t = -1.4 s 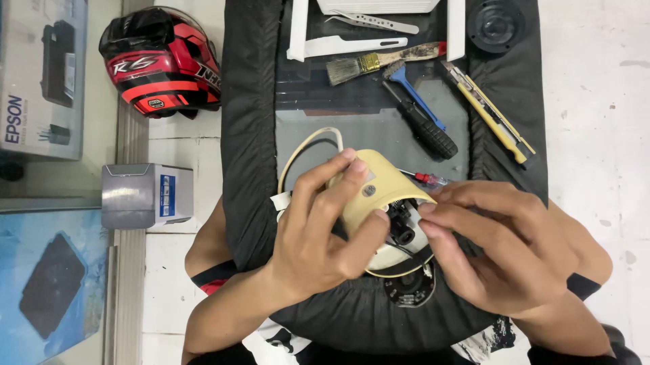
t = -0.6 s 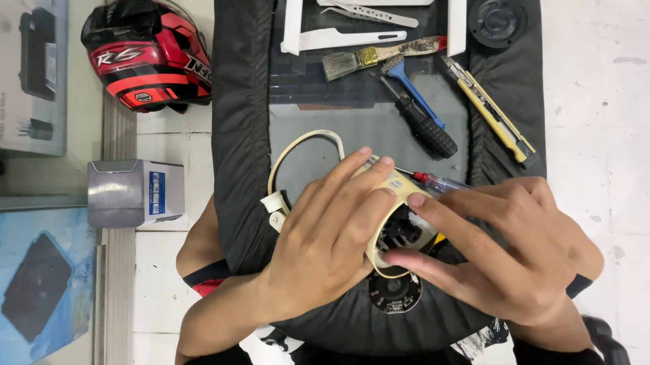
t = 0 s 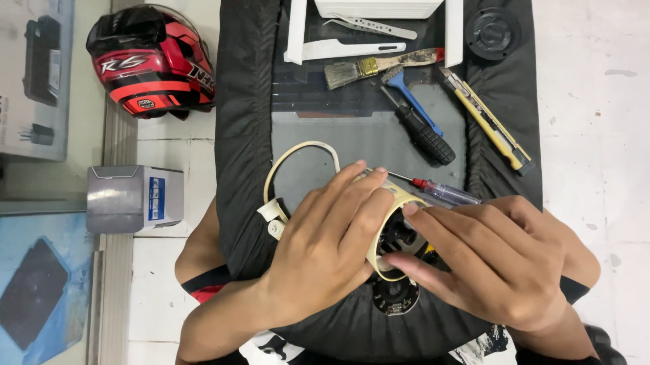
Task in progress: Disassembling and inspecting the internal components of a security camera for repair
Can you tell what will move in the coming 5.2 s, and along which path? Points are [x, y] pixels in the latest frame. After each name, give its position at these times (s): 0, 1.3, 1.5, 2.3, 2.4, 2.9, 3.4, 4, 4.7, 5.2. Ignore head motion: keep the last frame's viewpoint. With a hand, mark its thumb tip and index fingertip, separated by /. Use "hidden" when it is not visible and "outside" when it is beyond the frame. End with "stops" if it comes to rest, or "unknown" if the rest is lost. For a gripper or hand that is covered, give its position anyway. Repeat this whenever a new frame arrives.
cream security camera housing: [384, 218] [382, 224] [383, 227] [388, 233] [389, 234] [388, 232] [381, 233] [382, 235] [394, 252] [402, 265]
black camera lens module: [400, 233] [403, 237] [405, 240] [412, 249] [414, 252] [410, 252] [410, 256] [410, 259] [421, 274] [430, 286]
round black LED ring board: [395, 294] [410, 291] [409, 297] [416, 304] [416, 304] [417, 303] [414, 305] [414, 306] [427, 323] [437, 337]
left hand: [355, 223]/[388, 195] [365, 225]/[380, 197] [359, 233]/[383, 199] [357, 237]/[389, 209] [357, 231]/[387, 213] [368, 231]/[390, 201] [358, 240]/[417, 207] [362, 228]/[416, 209] [378, 245]/[422, 222] [396, 250]/[431, 230]
right hand: [381, 256]/[412, 219] [388, 265]/[412, 215] [393, 262]/[415, 223] [398, 265]/[428, 229] [404, 271]/[431, 233] [399, 272]/[418, 225] [401, 273]/[417, 228] [400, 276]/[419, 235] [456, 272]/[434, 244] [451, 272]/[442, 256]

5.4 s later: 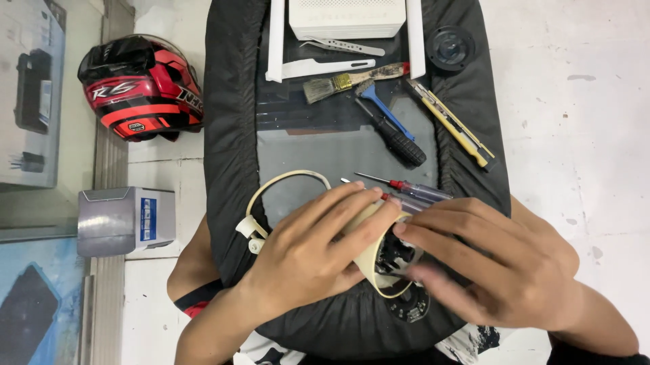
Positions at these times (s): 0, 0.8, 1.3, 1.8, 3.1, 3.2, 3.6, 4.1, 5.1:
cream security camera housing: [374, 243] [377, 274] [376, 273] [374, 280] [371, 283] [369, 282] [368, 285] [373, 270] [367, 248]
black camera lens module: [396, 253] [396, 285] [393, 287] [389, 300] [388, 302] [388, 304] [401, 307] [405, 295] [431, 284]
round black LED ring board: [407, 302] [374, 357] [365, 359] [358, 364] [345, 349] [345, 349] outside [370, 363] [397, 330]
cream camera cable with red and yellow plugs: [270, 181] [288, 195] [288, 198] [283, 204] [288, 207] [285, 207] [287, 206] [276, 209] [259, 182]
left hand: [356, 233]/[392, 205] [376, 298]/[403, 237] [367, 304]/[398, 231] [356, 311]/[399, 234] [383, 324]/[409, 246] [381, 322]/[409, 245] [376, 310]/[409, 247] [380, 294]/[399, 230] [369, 250]/[377, 221]
right hand: [404, 272]/[403, 228] [426, 313]/[398, 275] [424, 313]/[401, 275] [413, 320]/[389, 292] [404, 320]/[391, 274] [408, 322]/[393, 273] [428, 343]/[403, 282] [430, 330]/[409, 271] [424, 303]/[457, 276]

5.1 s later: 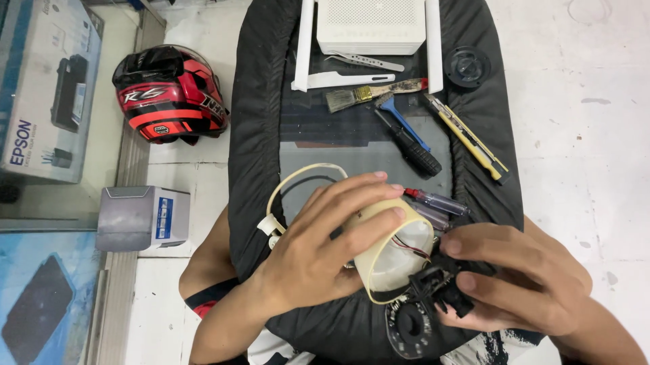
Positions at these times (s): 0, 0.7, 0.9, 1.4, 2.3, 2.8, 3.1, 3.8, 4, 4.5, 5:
cream security camera housing: [386, 243] [379, 240] [377, 244] [372, 238] [388, 222] [383, 241] [385, 289] [383, 324] [384, 326] [390, 294] [376, 227]
black camera lens module: [445, 284] [442, 292] [440, 290] [441, 280] [437, 278] [431, 295] [447, 300] [456, 309] [456, 308] [458, 295] [433, 277]
round black LED ring board: [410, 326] [413, 325] [410, 323] [412, 309] [404, 308] [404, 332] [412, 318] [432, 285] [434, 288] [426, 305] [418, 325]
cream bracket arm with threaded collar: hidden [275, 241] [275, 241] [275, 241] [275, 241] [280, 238] [289, 246] [286, 252] [286, 253] [284, 252] [284, 258]
cream camera cable with red and yellow plugs: [295, 173] [289, 168] [286, 166] [281, 163] [299, 165] [274, 151] [255, 180] [224, 238] [224, 237] [235, 209] [290, 163]
left hand: [387, 246]/[397, 218] [385, 224]/[395, 226] [394, 228]/[396, 232] [401, 242]/[403, 248] [384, 226]/[401, 208] [391, 286]/[404, 290] [404, 357]/[410, 344] [395, 266]/[403, 352] [386, 272]/[404, 332] [396, 239]/[429, 349] [368, 219]/[370, 218]
right hand: [437, 303]/[471, 276] [443, 305]/[468, 288] [448, 301]/[469, 288] [446, 295]/[476, 285] [429, 294]/[470, 273] [428, 306]/[463, 289] [451, 302]/[457, 311] [464, 327]/[475, 343] [471, 330]/[480, 348] [459, 309]/[441, 265] [433, 288]/[431, 239]

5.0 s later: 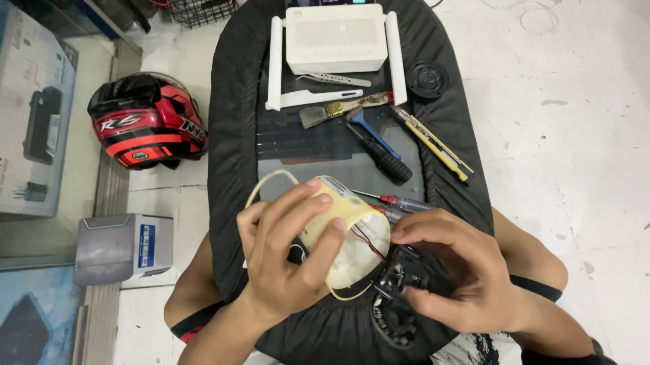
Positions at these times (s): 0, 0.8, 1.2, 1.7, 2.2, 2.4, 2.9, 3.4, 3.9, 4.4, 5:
cream security camera housing: [342, 231] [309, 171] [335, 164] [366, 158] [397, 157] [389, 165] [372, 188] [353, 202] stops
black camera lens module: [404, 276] [350, 147] [360, 144] [395, 135] [419, 149] [428, 154] [412, 186] [398, 216] hidden hidden hidden
round black LED ring board: [393, 322] [377, 176] [393, 160] [416, 144] [438, 160] [446, 166] [428, 196] [410, 226] hidden hidden hidden
round cream mounting base: [292, 264] [289, 278] [289, 278] [289, 278] [289, 278] [289, 278] [298, 289] [309, 289] [336, 286] [369, 277] [367, 285]
cream bracket arm with threaded collar: [267, 272] [268, 281] [268, 281] [268, 281] [268, 281] [268, 281] [278, 299] [285, 300] [312, 299] [329, 293] [339, 297]
cream camera cable with red and yellow plugs: [266, 178] [328, 279] [328, 279] [256, 222] [271, 212] [265, 214] [252, 226] [252, 226] [254, 218] [262, 214] [266, 221]
left hand: [338, 225]/[338, 224] [352, 217]/[304, 138] [360, 217]/[324, 142] [133, 299]/[81, 291] [203, 364]/[188, 358] [290, 340]/[232, 294] [284, 316]/[269, 275] [303, 318]/[267, 278] [328, 317]/[298, 297] [333, 325]/[321, 285] [333, 311]/[323, 278]
right hand: [405, 286]/[399, 239] [368, 151]/[327, 116] [423, 104]/[346, 119] [394, 164]/[377, 121] [425, 170]/[410, 127] [420, 183]/[414, 137] [397, 213]/[400, 166] [382, 232]/[381, 189] [356, 359]/[328, 256] [371, 325]/[348, 240] [362, 345]/[338, 250]

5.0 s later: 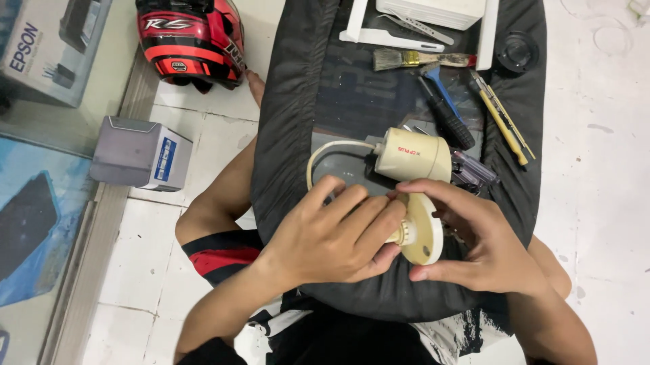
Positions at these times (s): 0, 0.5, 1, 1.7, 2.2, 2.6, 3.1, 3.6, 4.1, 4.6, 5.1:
round cream mounting base: [421, 229] [411, 235] [422, 227] [428, 243] [428, 219] [423, 217] [428, 215] [425, 226] [417, 219] [421, 230] [426, 236]
cream bracket arm with threaded collar: [394, 232] [387, 238] [389, 234] [395, 232] [391, 214] [392, 210] [392, 207] [391, 217] [381, 212] [386, 219] [392, 228]
cream camera cable with red and yellow plugs: [325, 147] [322, 149] [327, 151] [341, 147] [344, 147] [344, 144] [344, 146] [344, 145] [338, 149] [332, 151] [332, 152]
left hand: [400, 237]/[395, 205] [392, 246]/[381, 217] [400, 251]/[371, 225] [410, 242]/[382, 225] [402, 211]/[387, 208] [402, 205]/[388, 203] [405, 201]/[384, 216] [409, 213]/[375, 223] [394, 209]/[378, 221] [397, 215]/[374, 228] [403, 225]/[369, 236]
right hand: [412, 279]/[405, 187] [397, 283]/[401, 194] [423, 261]/[400, 195] [384, 268]/[430, 208] [406, 299]/[452, 157] [412, 265]/[415, 178] [402, 263]/[448, 191] [417, 265]/[412, 189] [393, 293]/[465, 188] [391, 267]/[411, 201] [439, 267]/[410, 192]

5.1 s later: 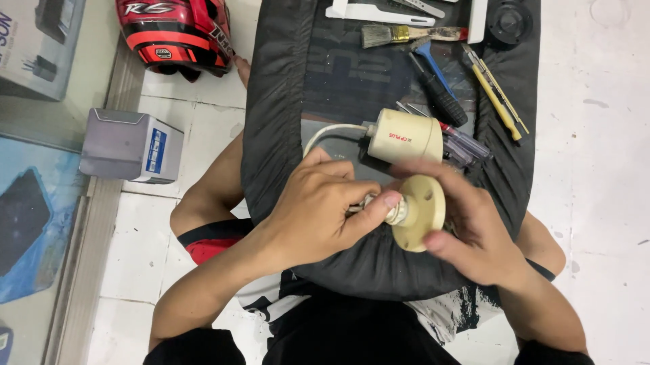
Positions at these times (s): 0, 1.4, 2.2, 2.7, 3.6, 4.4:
round cream mounting base: [418, 213] [418, 218] [428, 226] [428, 206] [461, 209] [534, 156]
cream bracket arm with threaded collar: [384, 207] [383, 210] [394, 208] [393, 206] [360, 200] [313, 123]
cream camera cable with red and yellow plugs: [321, 132] [330, 130] [322, 134] [324, 135] [337, 134] [357, 162]
left hand: [394, 201]/[361, 216] [388, 199]/[350, 219] [397, 192]/[359, 218] [396, 197]/[379, 212] [355, 189]/[342, 204] [284, 113]/[315, 165]
right hand: [430, 242]/[401, 169] [400, 234]/[411, 206] [413, 218]/[422, 225] [392, 249]/[430, 178] [421, 243]/[469, 179] [569, 196]/[516, 99]

